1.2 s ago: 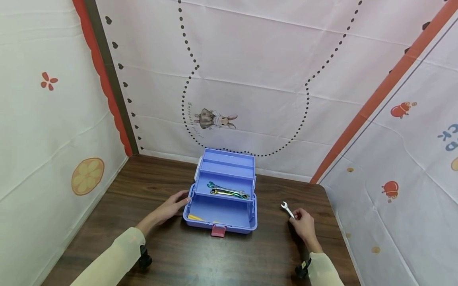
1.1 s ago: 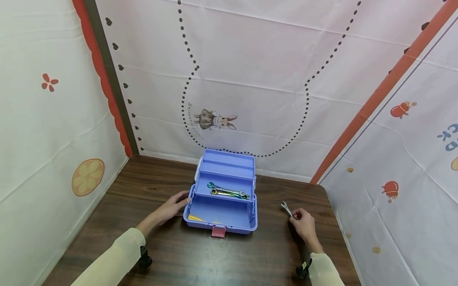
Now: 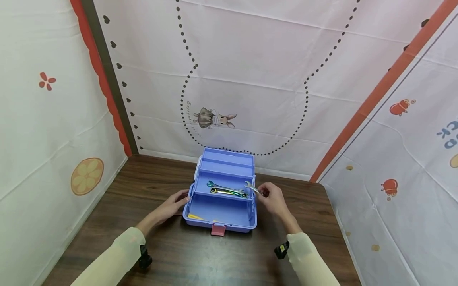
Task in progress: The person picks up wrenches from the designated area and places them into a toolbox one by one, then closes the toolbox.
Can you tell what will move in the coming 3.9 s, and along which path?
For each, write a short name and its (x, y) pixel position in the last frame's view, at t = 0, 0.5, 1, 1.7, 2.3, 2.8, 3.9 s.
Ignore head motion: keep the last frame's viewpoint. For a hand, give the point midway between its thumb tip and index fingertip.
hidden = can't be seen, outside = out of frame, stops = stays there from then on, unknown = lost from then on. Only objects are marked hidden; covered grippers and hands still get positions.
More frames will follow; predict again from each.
silver open-end wrench: (255, 191) (239, 186) (229, 184) stops
right hand: (257, 194) (240, 190) (230, 187) (222, 187) (223, 186) (245, 186) (265, 186)

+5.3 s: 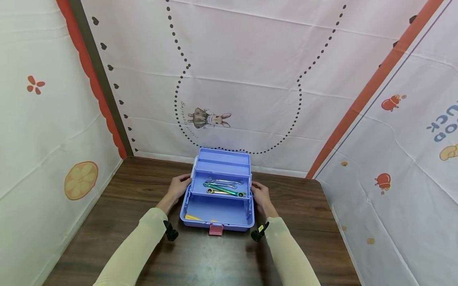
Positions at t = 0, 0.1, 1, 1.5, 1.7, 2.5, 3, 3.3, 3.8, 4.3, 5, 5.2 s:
left hand: (188, 177) (188, 176) (188, 172) (187, 172) (186, 172) (185, 165) (185, 169) (185, 175) (188, 188) (188, 196) (190, 197) (191, 192)
right hand: (247, 185) (248, 185) (249, 183) (251, 182) (253, 180) (257, 172) (255, 177) (254, 183) (251, 196) (247, 203) (247, 204) (247, 200)

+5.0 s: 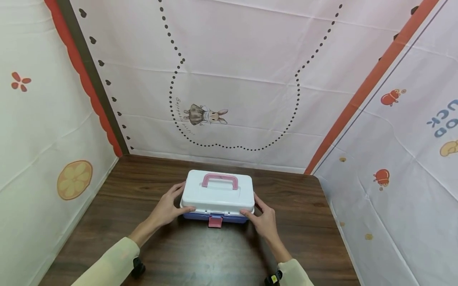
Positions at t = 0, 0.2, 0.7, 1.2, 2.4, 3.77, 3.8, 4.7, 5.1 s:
left hand: (187, 196) (188, 191) (190, 187) (189, 188) (186, 177) stops
right hand: (245, 202) (245, 197) (243, 194) (243, 195) (218, 220) (217, 217) (217, 218) (218, 210) (217, 209)

